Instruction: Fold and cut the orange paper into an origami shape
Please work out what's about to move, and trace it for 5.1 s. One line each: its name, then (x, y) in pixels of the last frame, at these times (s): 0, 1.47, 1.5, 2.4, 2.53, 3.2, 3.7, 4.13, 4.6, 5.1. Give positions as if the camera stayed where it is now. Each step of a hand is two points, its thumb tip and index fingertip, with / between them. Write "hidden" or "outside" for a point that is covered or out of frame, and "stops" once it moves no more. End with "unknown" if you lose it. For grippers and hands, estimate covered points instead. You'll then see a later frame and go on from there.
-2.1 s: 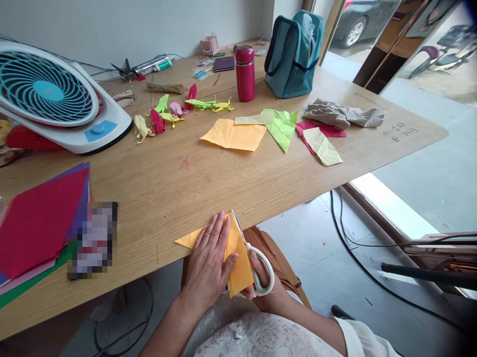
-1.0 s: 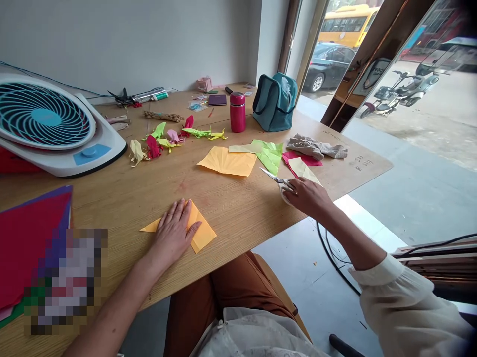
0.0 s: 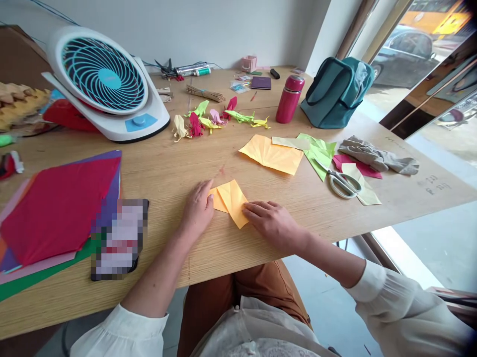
orange paper triangle: (217, 198) (234, 202) (235, 202) (234, 210) (234, 210) (232, 198) (225, 192) (228, 194) (243, 213) (231, 215)
small orange paper strip: (236, 203) (310, 141) (310, 140) (306, 140) stops
left hand: (211, 195)/(215, 180) (214, 190)/(219, 184) (214, 190)/(220, 185) (224, 205)/(219, 198) (221, 204)/(218, 202) (220, 191)/(218, 194) (213, 192)/(209, 192) (225, 201)/(225, 198) (222, 198)/(225, 189) (234, 207)/(235, 189)
right hand: (251, 221)/(242, 217) (314, 152)/(313, 139) (315, 151)/(314, 137) (251, 185)/(245, 180) (251, 184)/(245, 180) (241, 197)/(237, 184) (246, 199)/(243, 196) (251, 194)/(247, 198) (253, 189)/(247, 196) (250, 199)/(238, 198)

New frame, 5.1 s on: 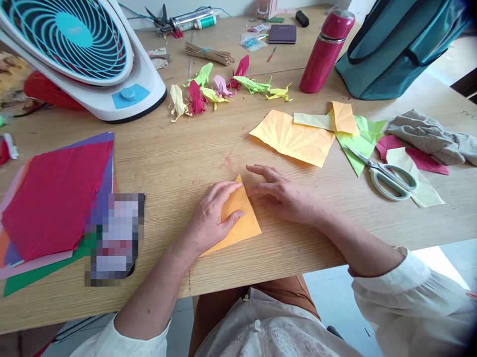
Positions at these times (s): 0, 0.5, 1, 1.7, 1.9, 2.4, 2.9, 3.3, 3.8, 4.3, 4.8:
orange paper triangle: (237, 218) (237, 218) (238, 219) (228, 215) (229, 217) (233, 218) (233, 219) (233, 226) stops
left hand: (241, 209)/(243, 186) (256, 238)/(249, 188) (227, 218)/(250, 200) (218, 226)/(236, 211) (223, 229)/(238, 216) (225, 228)/(235, 225) (225, 215)/(224, 223) (224, 219)/(221, 229) (218, 211)/(213, 222) stops
right hand: (261, 198)/(246, 196) (254, 201)/(246, 196) (257, 202)/(254, 204) (256, 208)/(252, 211) (257, 209)/(255, 216) (273, 211)/(270, 214) (272, 209)/(271, 212) (274, 215)/(273, 220) (275, 214)/(274, 219) (274, 214)/(275, 218) (278, 219)/(275, 217)

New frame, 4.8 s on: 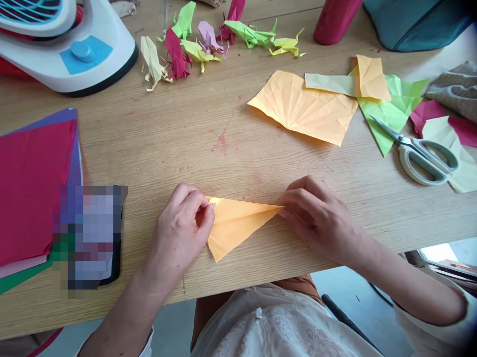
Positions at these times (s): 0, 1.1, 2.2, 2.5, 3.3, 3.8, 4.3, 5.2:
left hand: (207, 204)/(206, 215) (205, 206)/(207, 214) (204, 205)/(206, 213) (203, 205)/(206, 213) (204, 204)/(206, 213) (207, 204)/(206, 215) (208, 205)/(218, 202) (237, 235)/(261, 210)
right hand: (284, 213)/(281, 210) (283, 236)/(274, 206) (283, 236)/(277, 205) (284, 234)/(279, 206) stops

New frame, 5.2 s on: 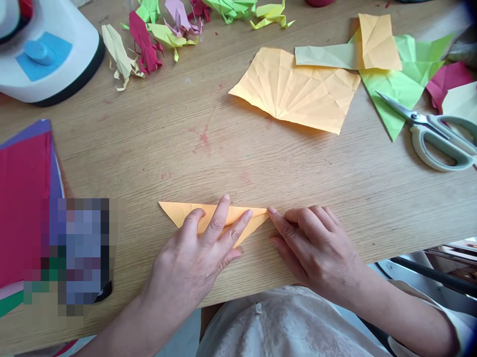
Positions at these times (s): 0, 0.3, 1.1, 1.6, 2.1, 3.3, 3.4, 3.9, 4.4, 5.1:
left hand: (229, 242)/(251, 215) (232, 241)/(246, 212) (247, 251)/(257, 214) (276, 271)/(264, 212) (284, 273)/(267, 209) (276, 267)/(255, 206) (275, 266)/(256, 206) (277, 263)/(252, 205) (273, 266)/(242, 209) (265, 283)/(244, 219)
right hand: (276, 236)/(270, 212) (276, 236)/(270, 213) (277, 235)/(270, 216) (278, 235)/(276, 230) (279, 235)/(271, 218) (280, 235)/(270, 215) stops

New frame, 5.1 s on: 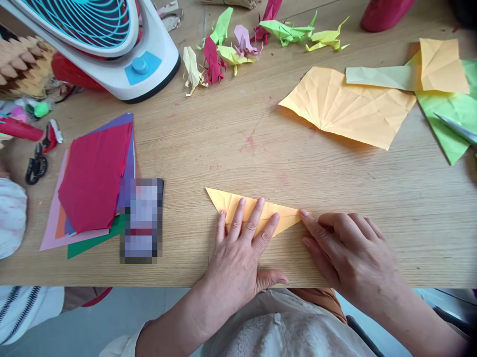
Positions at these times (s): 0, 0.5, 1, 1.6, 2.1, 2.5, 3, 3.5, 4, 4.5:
left hand: (291, 279)/(278, 214) (282, 272)/(275, 214) (280, 267)/(275, 212) (277, 270)/(271, 212) (251, 249)/(242, 201) (247, 249)/(230, 198) (284, 276)/(274, 212) (285, 277)/(276, 213) (291, 269)/(278, 212) (303, 266)/(289, 210)
right hand: (311, 237)/(303, 214) (311, 237)/(303, 214) (304, 239)/(303, 214) (283, 250)/(279, 217) (283, 250)/(277, 217) (282, 250)/(277, 216) (269, 253)/(269, 214) (277, 254)/(286, 215) (307, 251)/(321, 213) (297, 244)/(302, 211)

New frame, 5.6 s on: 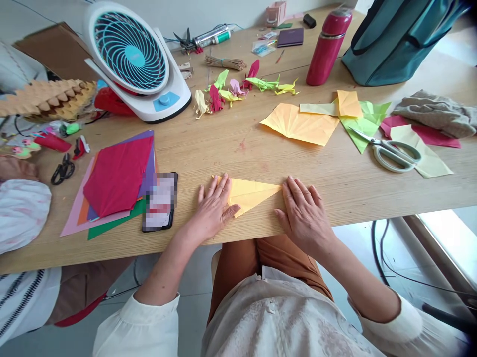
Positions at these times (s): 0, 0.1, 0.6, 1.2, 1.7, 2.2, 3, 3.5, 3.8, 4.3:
orange paper triangle: (244, 193) (245, 194) (245, 195) (248, 180) (245, 142) (240, 154) (235, 160) (234, 167) (237, 167) (232, 162)
left hand: (239, 203)/(231, 179) (235, 195)/(231, 174) (235, 194)/(230, 178) (235, 167)/(230, 150) (242, 161)/(240, 156) (238, 161)/(237, 157) (224, 153)/(222, 162) (240, 168)/(237, 163) (240, 163)/(234, 162) (236, 160)/(234, 156)
right hand: (279, 209)/(283, 185) (278, 207)/(281, 182) (263, 198)/(268, 189) (247, 172)/(251, 171) (241, 141)/(242, 139) (235, 155)/(238, 153) (247, 183)/(241, 180) (242, 185)/(242, 184) (246, 181)/(250, 186) (255, 166)/(259, 178)

